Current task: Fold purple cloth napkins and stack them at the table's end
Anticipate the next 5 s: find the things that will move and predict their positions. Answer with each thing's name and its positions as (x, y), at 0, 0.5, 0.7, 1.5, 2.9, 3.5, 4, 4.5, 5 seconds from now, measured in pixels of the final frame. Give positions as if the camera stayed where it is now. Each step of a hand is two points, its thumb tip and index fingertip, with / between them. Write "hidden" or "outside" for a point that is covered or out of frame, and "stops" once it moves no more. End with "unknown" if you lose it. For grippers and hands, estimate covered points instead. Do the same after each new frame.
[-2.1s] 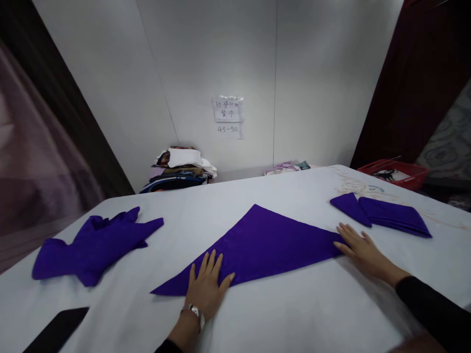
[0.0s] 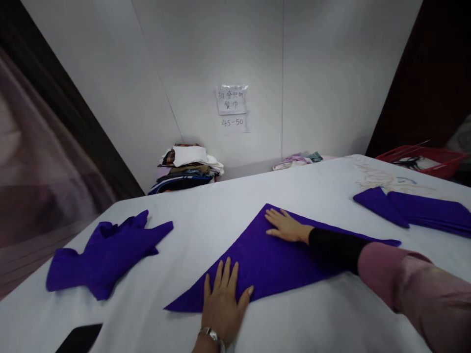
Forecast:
purple cloth napkin: (269, 259) (269, 259) (269, 259) (278, 248) (285, 256) hidden hidden (284, 256) (284, 256)
left hand: (249, 286)/(237, 263) (249, 285)/(236, 261) (247, 284)/(236, 259) (234, 292)/(244, 274) (251, 283)/(238, 260) (253, 290)/(240, 264) (253, 289)/(239, 263) (252, 286)/(239, 262) unknown
right hand: (267, 233)/(264, 217) (314, 238)/(307, 222) (329, 240)/(326, 222) (403, 249)/(393, 239) (397, 243)/(413, 260) unknown

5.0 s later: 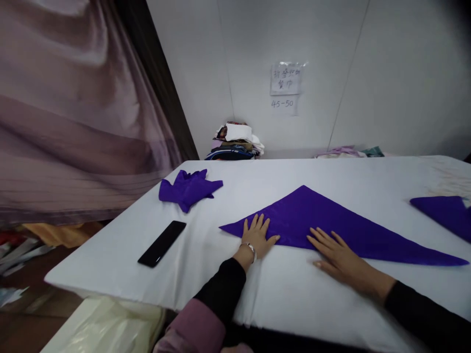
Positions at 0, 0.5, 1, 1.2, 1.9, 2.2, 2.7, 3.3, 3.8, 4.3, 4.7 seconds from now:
purple cloth napkin: (313, 222) (313, 222) (313, 222) (313, 222) (313, 222) (313, 222) (313, 222) (299, 217) (298, 214) (281, 201) (283, 201)

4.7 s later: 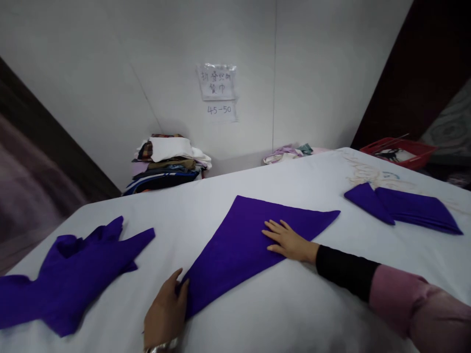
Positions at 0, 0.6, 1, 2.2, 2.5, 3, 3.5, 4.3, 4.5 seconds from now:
purple cloth napkin: (244, 241) (247, 240) (249, 242) (276, 230) (282, 229) (285, 223) (283, 220) stops
left hand: (185, 279)/(181, 271) (186, 278)/(178, 272) (168, 309)/(161, 296) (265, 269)/(260, 239) (268, 270)/(268, 244) (272, 259)/(272, 243) (274, 256)/(274, 243) stops
right hand: (269, 249)/(263, 231) (321, 232)/(317, 215) (302, 249)/(295, 228) (297, 217)/(291, 215) (319, 215)/(311, 210) (319, 209)/(314, 208) (323, 210)/(323, 208) (337, 212)/(335, 200) (339, 211)/(336, 200)

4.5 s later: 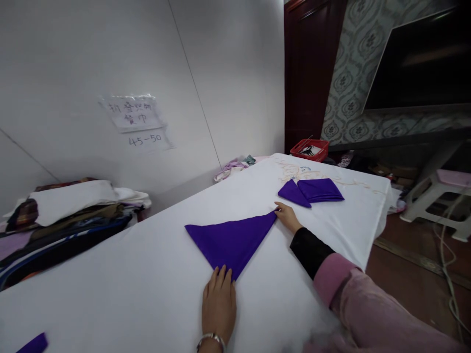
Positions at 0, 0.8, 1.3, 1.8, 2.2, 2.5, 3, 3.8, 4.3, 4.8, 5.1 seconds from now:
purple cloth napkin: (230, 241) (231, 243) (235, 279) (232, 287) (232, 287) (232, 287) (232, 287) (232, 287) (231, 281) (235, 281) (232, 286)
left hand: (229, 284)/(231, 270) (218, 291)/(227, 276) (198, 347)/(209, 327) (235, 310)/(229, 283) (238, 312)/(231, 285) (239, 313)/(231, 286) (239, 315)/(231, 286) (239, 313)/(231, 285) (238, 311)/(231, 283) (249, 325)/(244, 298) (248, 327)/(242, 297)
right hand: (277, 212)/(273, 203) (277, 215)/(274, 210) (297, 254)/(288, 249) (253, 289)/(237, 267) (220, 282)/(215, 259) (207, 281)/(203, 257) (188, 263)/(191, 243) (209, 268)/(208, 248) (280, 260)/(275, 252) (296, 268)/(302, 267) (297, 271)/(299, 265)

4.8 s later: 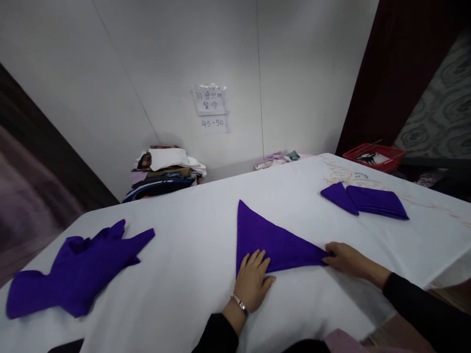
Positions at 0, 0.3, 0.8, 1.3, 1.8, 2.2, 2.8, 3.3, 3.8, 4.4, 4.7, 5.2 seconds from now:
purple cloth napkin: (268, 243) (268, 243) (268, 240) (269, 235) (266, 239) (266, 239) (268, 242) (273, 254) (271, 249) (265, 248) (265, 248) (267, 240)
left hand: (274, 278)/(272, 259) (272, 279)/(270, 258) (271, 276)/(270, 259) (263, 269)/(263, 257) (241, 270)/(249, 260) (240, 271)/(247, 260) (236, 270)/(244, 259) (228, 273)/(240, 262) (309, 312)/(302, 263) (304, 277)/(315, 274) (306, 285)/(305, 280) (243, 287)/(248, 268)
right hand: (324, 258)/(331, 259) (327, 257)/(330, 254) (330, 250)/(327, 242) (328, 238)/(323, 232) (327, 248)/(323, 243) (331, 252)/(332, 253) (337, 258)/(339, 262) (351, 279)/(332, 268) (341, 278)/(335, 279) (325, 277)/(306, 247) (306, 262)/(294, 256) (275, 214)/(275, 216)

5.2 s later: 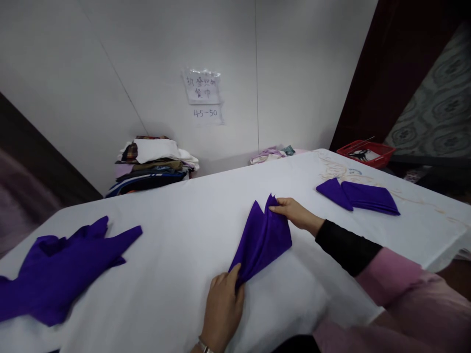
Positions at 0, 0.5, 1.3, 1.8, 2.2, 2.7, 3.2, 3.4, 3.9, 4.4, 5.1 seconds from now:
purple cloth napkin: (263, 238) (258, 240) (257, 240) (256, 241) (256, 240) (256, 241) (256, 242) (256, 242) (255, 237) (221, 204) (234, 253)
left hand: (237, 286)/(242, 267) (237, 280)/(236, 264) (232, 276)/(234, 275) (230, 275)/(234, 277) (230, 276)/(234, 277) (229, 277)/(233, 267) (229, 278)/(232, 269) (228, 277)/(230, 270) (228, 276)/(229, 273) (184, 254)/(183, 254) (210, 282)/(209, 264)
right hand: (272, 211)/(271, 212) (255, 209)/(259, 210) (253, 209)/(258, 211) (253, 209)/(257, 207) (254, 208)/(252, 202) (254, 204)/(254, 204) (254, 206)/(252, 205) (255, 206)/(254, 206) (255, 195)/(252, 194) (252, 172)/(249, 172) (275, 250)/(268, 252)

